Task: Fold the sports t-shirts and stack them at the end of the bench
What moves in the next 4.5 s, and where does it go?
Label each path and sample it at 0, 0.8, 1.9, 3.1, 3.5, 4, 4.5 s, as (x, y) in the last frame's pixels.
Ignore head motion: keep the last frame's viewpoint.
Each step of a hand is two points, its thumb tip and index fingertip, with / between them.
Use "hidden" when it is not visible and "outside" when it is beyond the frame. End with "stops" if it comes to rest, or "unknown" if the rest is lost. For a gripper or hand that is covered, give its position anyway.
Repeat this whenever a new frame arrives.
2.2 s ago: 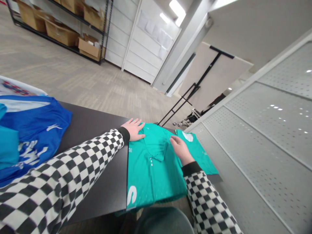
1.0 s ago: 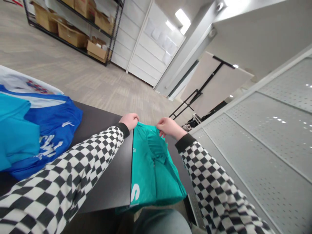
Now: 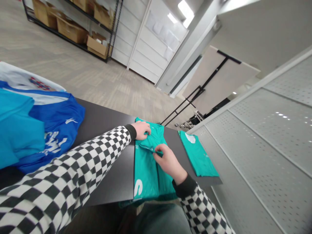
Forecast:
teal marathon t-shirt: (152, 166) (150, 169) (152, 163) (159, 178) (157, 176) (153, 174) (145, 171)
left hand: (146, 135)/(149, 136) (149, 136)/(147, 133) (174, 179)/(169, 178) (175, 198)/(169, 203) (179, 202)/(169, 198) (170, 204)/(163, 211) unknown
right hand: (154, 153)/(154, 153) (147, 160)/(145, 160) (182, 197)/(181, 191) (175, 202)/(173, 205) (179, 161)/(177, 158) (164, 151)/(161, 148) (166, 149)/(163, 144)

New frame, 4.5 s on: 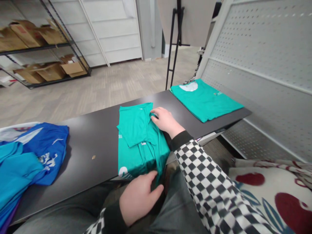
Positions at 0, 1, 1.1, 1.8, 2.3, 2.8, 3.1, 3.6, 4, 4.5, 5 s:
right hand: (152, 116)/(150, 113) (150, 120)/(148, 112) (149, 121)/(148, 114) (152, 118)/(151, 115) (145, 111)/(145, 104) (141, 114)/(143, 106) (141, 116)/(144, 106) (146, 101)/(146, 102) (145, 104)/(144, 104) (147, 106)/(145, 106) (147, 106)/(144, 104)

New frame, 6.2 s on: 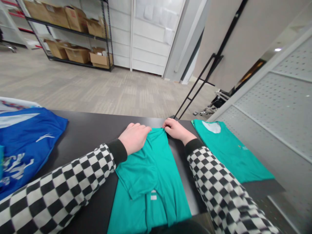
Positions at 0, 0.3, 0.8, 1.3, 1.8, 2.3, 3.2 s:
teal marathon t-shirt: (149, 186) (148, 187) (148, 182) (147, 176) (133, 169) (127, 178) (113, 193)
left hand: (146, 134)/(149, 133) (146, 135)/(138, 136) (131, 143)/(123, 145) (149, 167)/(154, 149) (129, 136)/(131, 123) (124, 196)/(131, 176) outside
right hand: (166, 128)/(164, 129) (166, 126)/(165, 129) (166, 126)/(164, 129) (164, 124)/(162, 122) (162, 127)/(159, 123) (147, 200)/(149, 199) (137, 220)/(135, 227)

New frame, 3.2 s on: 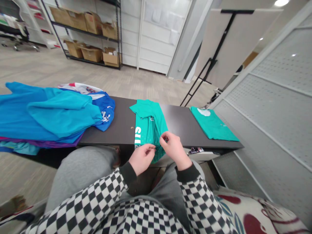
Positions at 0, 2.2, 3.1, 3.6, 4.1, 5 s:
teal marathon t-shirt: (150, 129) (150, 134) (152, 146) (153, 137) (152, 120) (149, 118)
left hand: (155, 149)/(157, 148) (140, 161)/(137, 160) (138, 191)/(137, 177) (130, 161)/(141, 160) (144, 106)/(146, 105) (136, 96)/(135, 92)
right hand: (162, 138)/(161, 141) (153, 167)/(152, 163) (167, 188)/(166, 174) (172, 164)/(167, 161) (167, 110)/(163, 110) (161, 98)/(162, 94)

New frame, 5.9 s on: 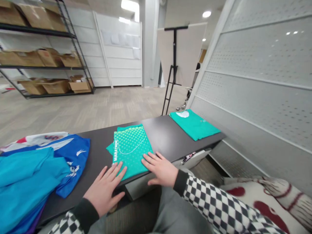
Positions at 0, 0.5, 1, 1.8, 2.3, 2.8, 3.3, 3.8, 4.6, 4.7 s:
teal marathon t-shirt: (133, 151) (132, 188) (135, 229) (135, 163) (142, 136) (157, 144) (148, 153) (151, 149) stops
left hand: (120, 188)/(126, 169) (92, 230)/(108, 212) (104, 187)/(109, 185) (121, 132)/(119, 132) (104, 131)/(102, 129) (127, 146)/(130, 144) (137, 154)/(138, 151) (142, 164)/(145, 160) (145, 175)/(149, 170) (143, 173)/(147, 169)
right hand: (147, 182)/(140, 161) (159, 210)/(147, 205) (158, 192)/(155, 193) (135, 141)/(130, 137) (151, 123)/(154, 122) (163, 151)/(167, 154) (156, 158)/(155, 149) (155, 152)/(155, 142) (170, 166)/(161, 157) (174, 167)/(164, 161)

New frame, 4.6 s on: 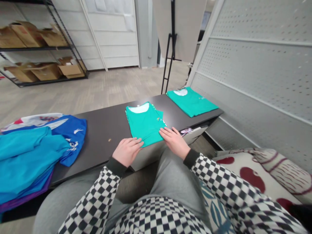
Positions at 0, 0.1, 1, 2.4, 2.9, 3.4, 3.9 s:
teal marathon t-shirt: (145, 125) (146, 125) (202, 162) (192, 101) stops
left hand: (140, 148)/(144, 144) (138, 146)/(142, 143) (180, 122)/(173, 127) (197, 115)/(196, 118) (195, 118)/(194, 118) (166, 131)/(170, 133) unknown
right hand: (165, 140)/(156, 133) (168, 140)/(159, 136) (243, 128)/(238, 132) (213, 111)/(210, 109) (214, 114)/(209, 112) (190, 155)/(183, 146) (174, 157)/(169, 157)

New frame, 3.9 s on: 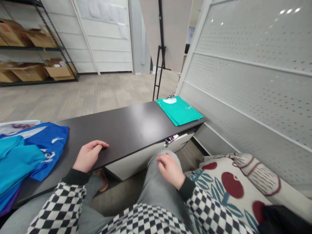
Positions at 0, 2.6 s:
light blue t-shirt: (17, 166) outside

